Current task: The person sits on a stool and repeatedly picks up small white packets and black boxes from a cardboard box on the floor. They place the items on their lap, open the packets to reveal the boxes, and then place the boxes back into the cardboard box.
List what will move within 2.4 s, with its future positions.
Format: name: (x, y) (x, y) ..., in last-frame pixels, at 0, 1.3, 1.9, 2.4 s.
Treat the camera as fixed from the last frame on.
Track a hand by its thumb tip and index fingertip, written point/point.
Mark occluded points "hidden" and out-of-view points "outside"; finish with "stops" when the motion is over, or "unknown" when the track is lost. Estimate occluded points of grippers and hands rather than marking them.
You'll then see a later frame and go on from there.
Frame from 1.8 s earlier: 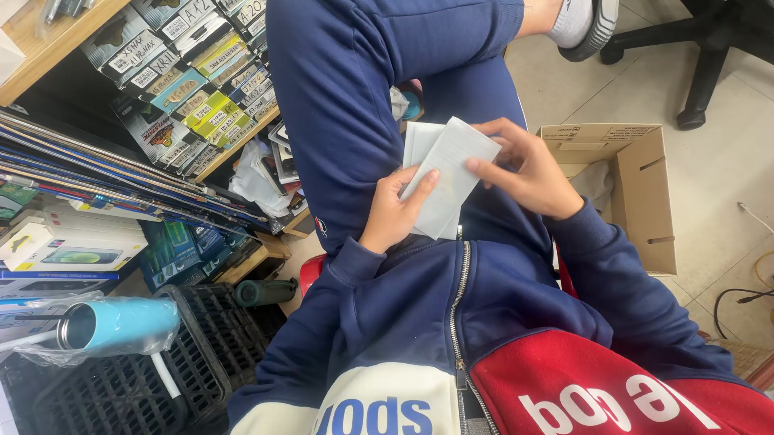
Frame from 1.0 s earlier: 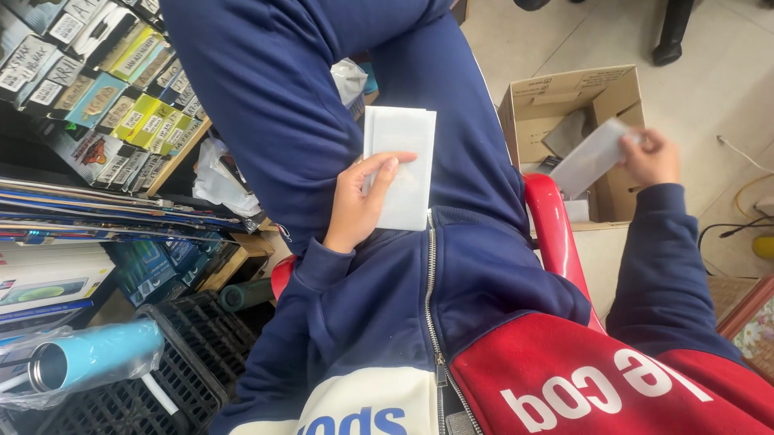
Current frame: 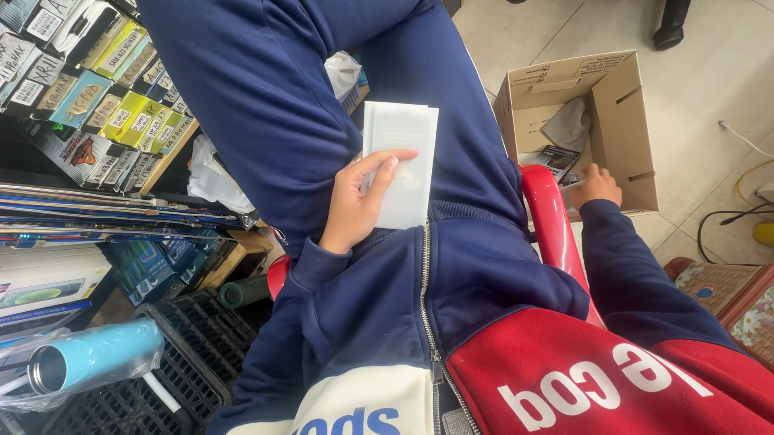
white paper packet: (400, 164) (419, 160) (428, 143) (388, 122)
left hand: (396, 160)/(416, 155) (413, 183)/(432, 172) (418, 164)/(440, 157) (379, 141)/(398, 128)
right hand: (579, 187)/(586, 172) (548, 190)/(547, 189) (548, 186)/(547, 183) (538, 62)/(544, 56)

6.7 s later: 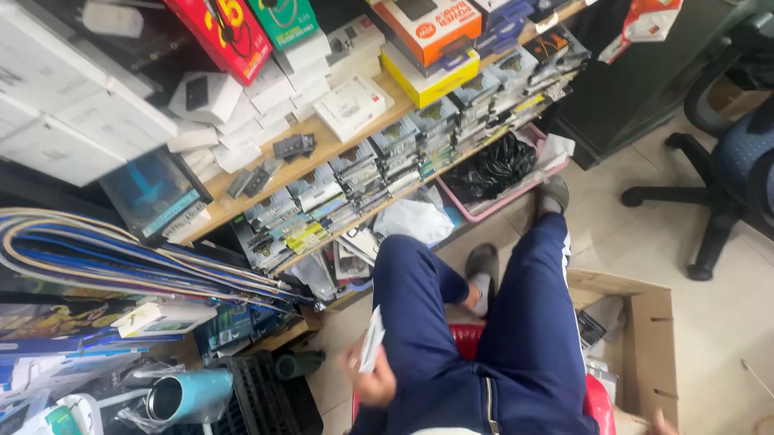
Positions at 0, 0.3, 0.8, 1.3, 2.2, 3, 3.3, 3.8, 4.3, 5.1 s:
white paper packet: (373, 340) (439, 286) (465, 297) (464, 301) (473, 294) (469, 307) stops
black screen protector with gold print: hidden hidden hidden hidden hidden hidden hidden hidden (508, 262) (494, 270)
left hand: (377, 353)/(368, 346) (443, 305)/(441, 294) (472, 302)/(465, 290) (463, 298)/(461, 285) (467, 304)/(442, 268) (466, 298)/(471, 300) (472, 304)/(475, 304) (473, 303)/(476, 306) (473, 299)/(476, 297) (467, 288)/(474, 293)

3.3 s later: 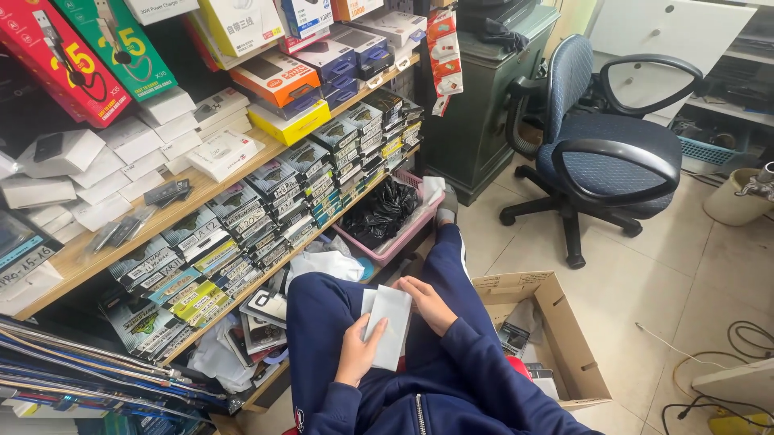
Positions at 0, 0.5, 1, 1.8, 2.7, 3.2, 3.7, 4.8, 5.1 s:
white paper packet: (389, 326) (389, 332) (392, 326) (389, 331) (385, 331) (379, 325) (375, 323) (372, 317) (367, 313)
black screen protector with gold print: hidden hidden (408, 272) (399, 284) (396, 287) (387, 287) (380, 283) (377, 275) (370, 270)
left hand: (385, 319)/(389, 321) (386, 319)/(392, 322) (386, 316)/(391, 315) (378, 308)/(388, 313) (377, 309)/(384, 313) (373, 305)/(374, 308) (370, 303)/(371, 302) (365, 296)/(367, 294) (357, 294)/(361, 293)
right hand: (400, 281)/(394, 293) (395, 296)/(393, 302) (403, 276)/(408, 287) (406, 273)/(406, 284) (402, 274)/(396, 256) (392, 274)/(388, 251) (384, 279)/(378, 258) (385, 271)/(378, 255) (378, 285)/(369, 272)

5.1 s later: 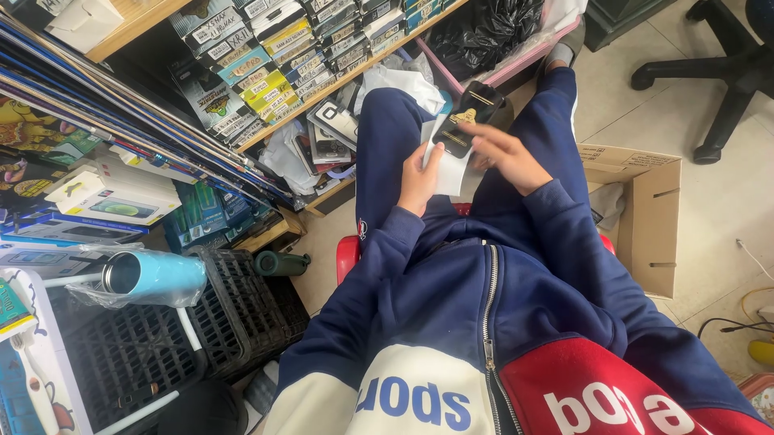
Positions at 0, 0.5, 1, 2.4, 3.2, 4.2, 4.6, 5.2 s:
black screen protector with gold print: (468, 118) (472, 123) (463, 114) (480, 127) (468, 116) (480, 125) stops
left hand: (445, 144)/(448, 144) (450, 145)/(451, 143) (442, 142)/(444, 140) (458, 148)/(459, 147) (445, 140)/(448, 142) (454, 147)/(455, 146) (457, 148)/(459, 145) (460, 149)/(461, 148)
right hand: (474, 139)/(466, 121) (492, 123)/(496, 95) (472, 142)/(459, 141) (494, 122)/(502, 91) (482, 129)/(481, 106) (467, 146)/(456, 130) (473, 139)/(468, 114) (490, 123)/(508, 101)

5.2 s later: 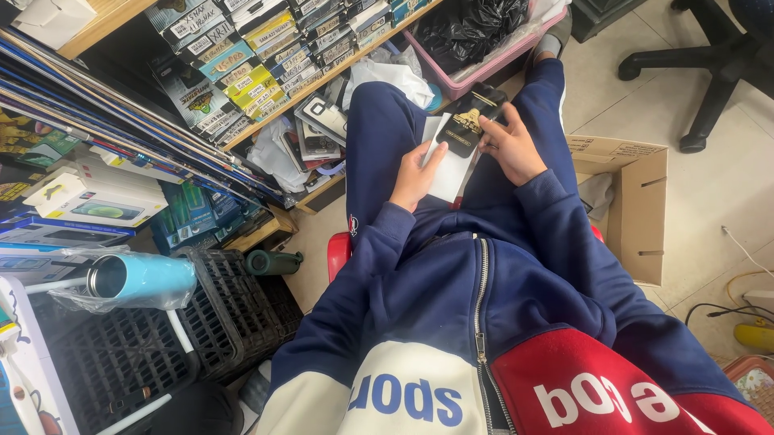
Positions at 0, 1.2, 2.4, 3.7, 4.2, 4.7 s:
white paper packet: (449, 172) (454, 171) (458, 159) (591, 252) hidden hidden
white paper packet: hidden (434, 131) (437, 133) (457, 168) (468, 169) (469, 167)
black screen protector with gold print: (472, 120) (484, 106) (477, 112) hidden hidden hidden
left hand: (450, 145)/(450, 144) (443, 146)/(448, 152) (455, 147)/(459, 153) (459, 166)/(473, 169) (467, 170)/(481, 155) (472, 164)/(458, 124)
right hand: (479, 118)/(496, 96) (495, 109)/(498, 106) (484, 122)/(486, 104) (610, 256)/(615, 249) (601, 225)/(617, 227) (493, 118)/(494, 117)

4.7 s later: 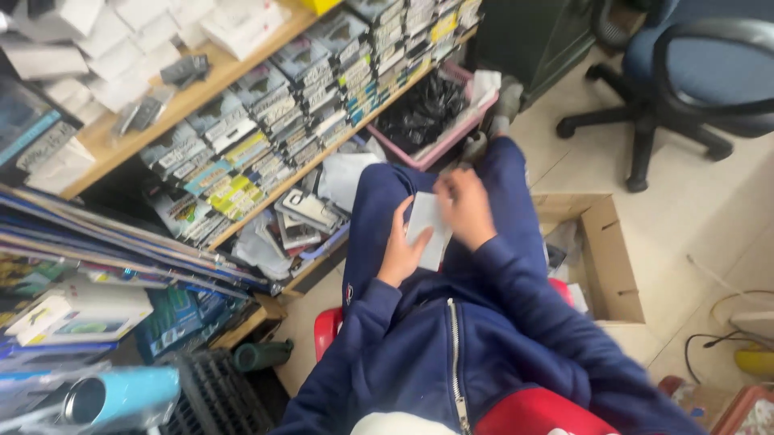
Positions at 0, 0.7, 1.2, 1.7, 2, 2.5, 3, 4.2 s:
white paper packet: (427, 230) (424, 226) (429, 232) (426, 226) (421, 222) (412, 219) (413, 236) (406, 236)
black screen protector with gold print: hidden hidden hidden (447, 176) (438, 175) (453, 169) (432, 192) (425, 194)
left hand: (428, 227)/(410, 194) (430, 225)/(416, 214) (433, 229)/(426, 228) (424, 225)/(417, 232) (419, 220)/(415, 225) (406, 214)/(408, 217) (409, 216)/(410, 215) (402, 217)/(408, 222)
right hand: (441, 184)/(442, 183) (442, 187)/(437, 193) (441, 193)/(439, 200) (446, 182)/(447, 193) (435, 179)/(437, 189) (458, 166)/(457, 176) (431, 189)/(448, 161) (410, 225)/(396, 210)

